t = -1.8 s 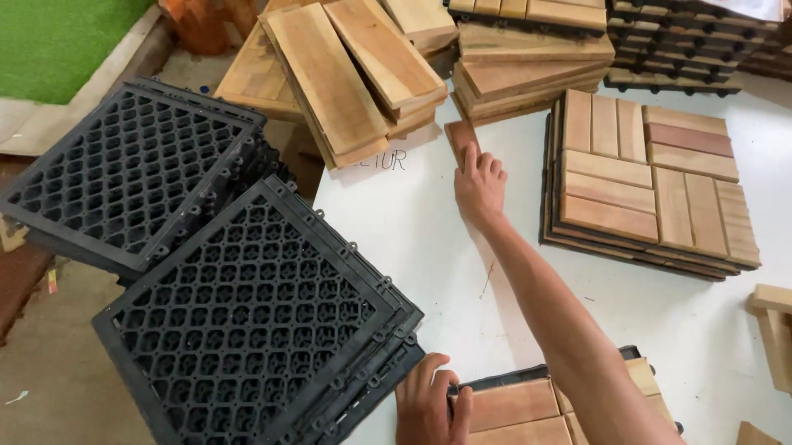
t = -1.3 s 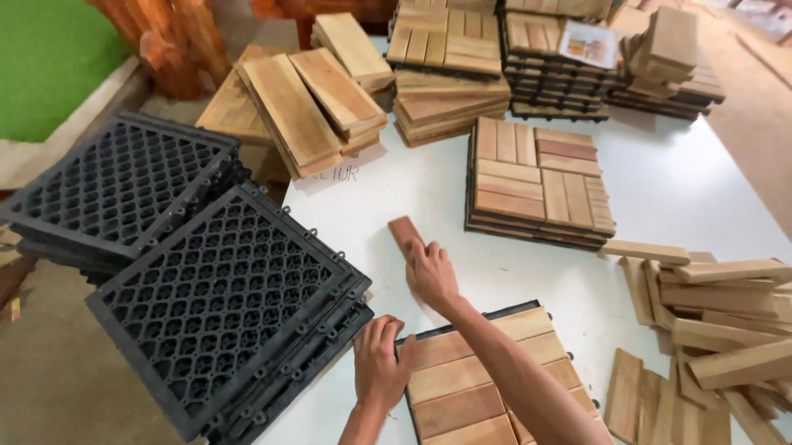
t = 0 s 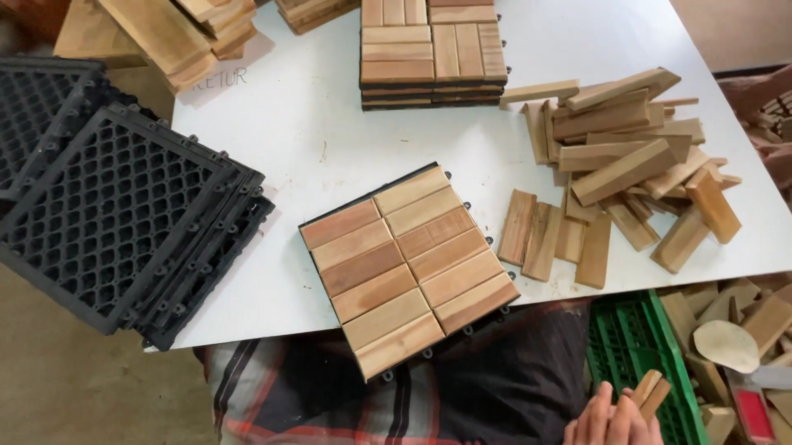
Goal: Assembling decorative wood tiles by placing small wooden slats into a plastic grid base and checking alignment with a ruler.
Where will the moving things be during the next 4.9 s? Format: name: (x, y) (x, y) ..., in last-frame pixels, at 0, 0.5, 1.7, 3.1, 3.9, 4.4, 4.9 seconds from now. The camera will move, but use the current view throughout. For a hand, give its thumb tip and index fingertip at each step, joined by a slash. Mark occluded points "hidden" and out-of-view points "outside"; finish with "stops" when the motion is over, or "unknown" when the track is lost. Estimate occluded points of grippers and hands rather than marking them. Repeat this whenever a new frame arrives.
reddish-brown wooden slat: (650, 396) (667, 415) (609, 433) hidden hidden hidden hidden
black grid tile with wooden slats: (408, 269) (408, 269) (408, 269) (370, 211) stops
brown wooden slat: (363, 267) (363, 267) (363, 267) (363, 267) (363, 267) (330, 192) (335, 169)
right hand: (611, 433)/(600, 415) (665, 406)/(665, 411) (583, 437)/(621, 429) (425, 290)/(443, 253) (362, 246)/(376, 217) (351, 218)/(361, 189) (365, 204)/(373, 172)

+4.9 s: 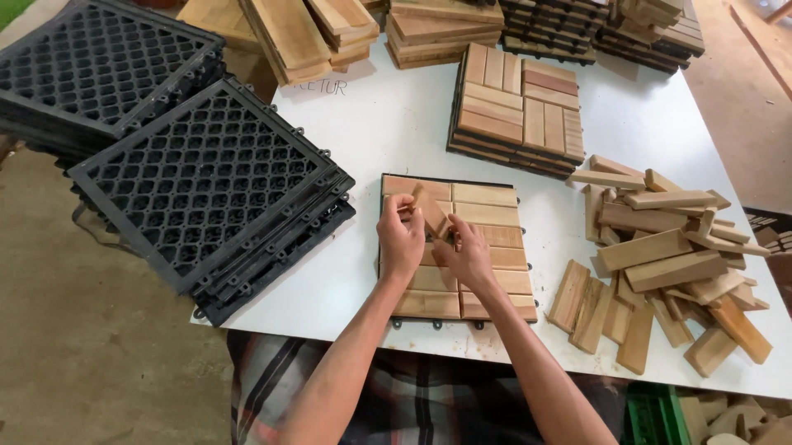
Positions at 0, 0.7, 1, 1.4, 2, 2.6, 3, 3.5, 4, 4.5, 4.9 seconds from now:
brown wooden slat: (429, 210) (394, 248) (387, 248) (390, 247) (387, 230) (406, 214) (393, 202) (401, 205) (402, 202) (403, 222) (404, 224)
pale wooden slat: (398, 204) (410, 212) (408, 220) (409, 203) (411, 211) (422, 210) stops
pinkish wooden slat: (412, 187) (414, 192) (410, 198) (416, 184) (433, 211) (439, 207) (436, 207) (445, 206) (445, 217) stops
left hand: (417, 212)/(410, 202) (368, 256)/(361, 237) (364, 257)/(360, 241) (366, 257)/(361, 241) (364, 215)/(346, 202) (399, 204)/(396, 180) (387, 186)/(388, 171) (394, 218)/(393, 203) (383, 222)/(389, 217) (385, 232)/(394, 218) (388, 225)/(390, 215)
right hand: (438, 248)/(450, 220) (416, 236)/(421, 188) (418, 238)/(420, 186) (410, 224)/(420, 175) (404, 216)/(446, 195) (432, 217)/(438, 206) (434, 217)/(437, 207) (433, 221)/(438, 207) (393, 215)/(406, 188) (391, 197)/(397, 184) (389, 205)/(393, 187)

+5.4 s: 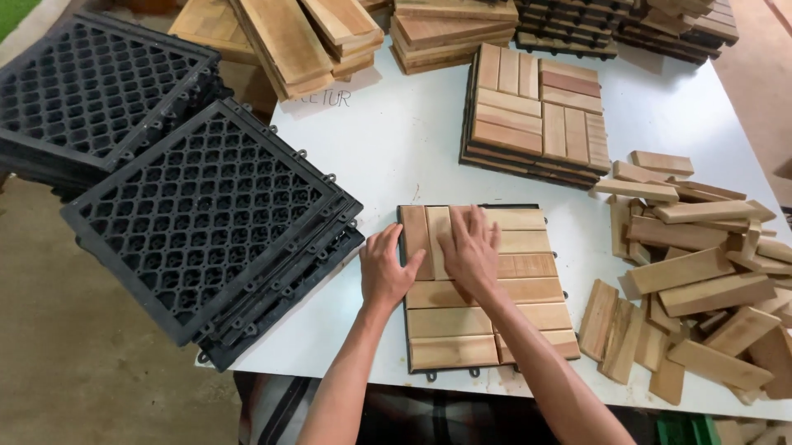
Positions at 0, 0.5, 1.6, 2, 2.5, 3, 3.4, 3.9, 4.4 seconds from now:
black grid tile with wooden slats: (484, 284) (484, 284) (480, 291) (469, 292) stops
streaked tan wooden slat: (548, 346) (548, 346) (548, 346) (548, 346) (548, 346) (535, 380) (561, 398) (501, 363) (484, 352)
light wooden slat: (542, 318) (542, 318) (542, 318) (542, 318) (542, 318) (542, 318) (542, 318) (514, 335) (511, 356)
left hand: (422, 250)/(402, 227) (417, 252)/(393, 221) (440, 329)/(425, 292) (509, 328)/(483, 277) (471, 309)/(471, 291) (465, 330)/(469, 301) (486, 354)/(478, 318) (483, 356)/(449, 324) (466, 336)/(443, 317)
right hand: (437, 233)/(449, 211) (434, 271)/(453, 239) (508, 364)/(547, 317) (520, 340)/(550, 303) (498, 378)/(543, 326) (512, 374)/(551, 353) (557, 374)/(576, 348) (511, 363)/(542, 326) (508, 380)/(536, 349)

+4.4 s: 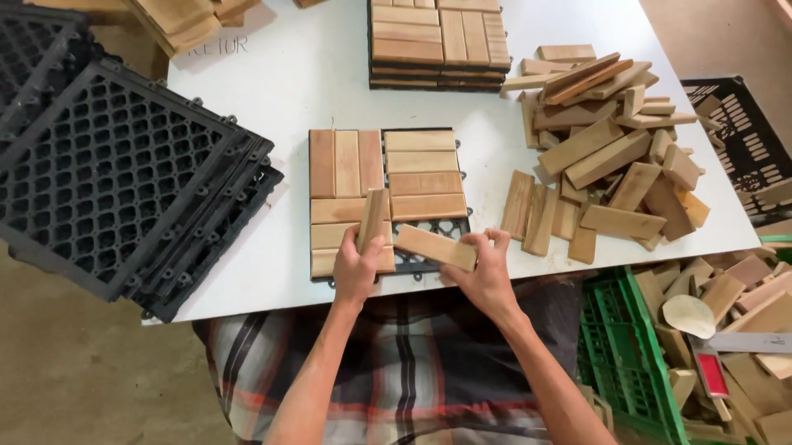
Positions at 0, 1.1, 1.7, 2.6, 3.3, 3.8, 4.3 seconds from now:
streaked tan wooden slat: (371, 222) (392, 264) (401, 261) (421, 215) (411, 222) (405, 233) (404, 229)
light wooden slat: (436, 247) (390, 247) (404, 242) (435, 227) (432, 233) (432, 225) (432, 220)
golden-brown wooden slat: (428, 206) (426, 210) (457, 239) (465, 228) (460, 233) (457, 220) (457, 220)
left hand: (387, 236)/(371, 229) (402, 259)/(375, 260) (396, 251)/(385, 256) (425, 237)/(402, 228) (402, 228)/(395, 222) (391, 238)/(389, 224) (378, 227)/(382, 223)
right hand: (442, 273)/(462, 240) (429, 229)/(446, 202) (439, 264)/(470, 236) (448, 257)/(469, 235) (440, 276)/(461, 244) (395, 292)/(407, 252) (429, 253)/(408, 233)

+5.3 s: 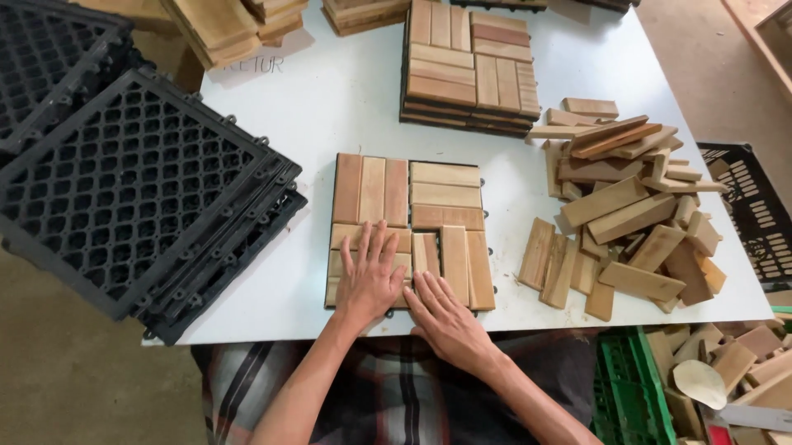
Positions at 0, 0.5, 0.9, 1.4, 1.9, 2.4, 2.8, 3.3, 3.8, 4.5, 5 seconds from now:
black grid tile with wooden slats: (408, 231) (408, 231) (408, 231) (408, 231) (410, 235) (407, 226) (406, 229) (415, 233) (428, 230) (421, 242) (420, 240)
streaked tan wooden slat: (426, 262) (425, 268) (426, 264) (426, 264) (426, 264) (426, 264) (426, 264) (426, 264) (445, 261) (442, 278) (442, 278)
light wooden slat: (455, 263) (456, 264) (452, 269) (453, 275) (452, 261) (452, 261) (452, 261) (452, 261) (474, 254) (470, 278) (470, 278)
left hand: (405, 267)/(396, 235) (424, 287)/(413, 243) (426, 317)/(426, 259) (425, 315)/(422, 260) (424, 310)/(422, 257) (376, 284)/(350, 249) (360, 287)/(333, 246) (357, 293)/(333, 252) (370, 285)/(356, 251) (445, 274)/(427, 236) (440, 269)/(426, 233)
right hand: (409, 323)/(401, 287) (430, 277)/(436, 242) (431, 255)/(445, 229) (435, 265)/(449, 238) (460, 278)/(483, 254) (478, 298)/(489, 261) (483, 287)/(485, 269) (394, 321)/(401, 279) (439, 302)/(444, 266) (453, 240)/(462, 235) (423, 202)/(420, 182)

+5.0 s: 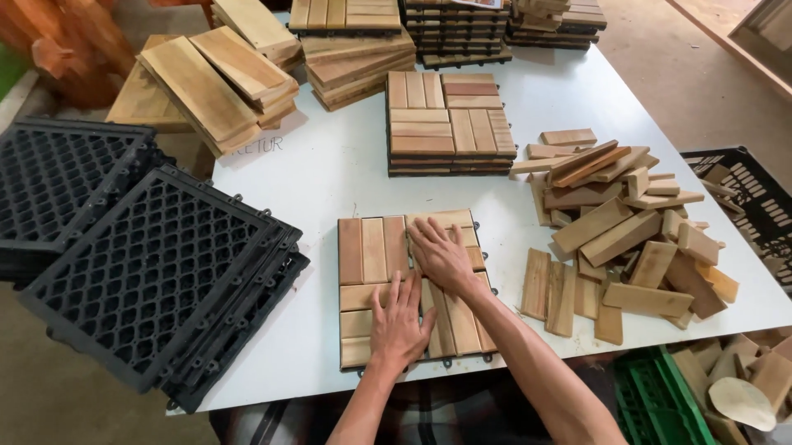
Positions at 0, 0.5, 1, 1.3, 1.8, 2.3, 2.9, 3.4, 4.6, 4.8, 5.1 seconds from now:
left hand: (437, 310)/(420, 275) (435, 305)/(417, 271) (435, 306)/(416, 271) (436, 306)/(418, 271) (407, 309)/(414, 272) (389, 305)/(397, 269) (384, 323)/(386, 292) (377, 329)/(383, 298) (392, 317)/(386, 286) (393, 318)/(384, 286) (387, 324)/(379, 295)
right hand: (415, 247)/(410, 228) (408, 245)/(408, 219) (405, 226)/(408, 216) (407, 225)/(410, 218) (429, 277)/(429, 250) (415, 374)/(422, 322) (393, 350)/(410, 290) (382, 282)/(384, 256) (424, 297)/(444, 273) (431, 298)/(447, 271) (484, 347)/(499, 306)

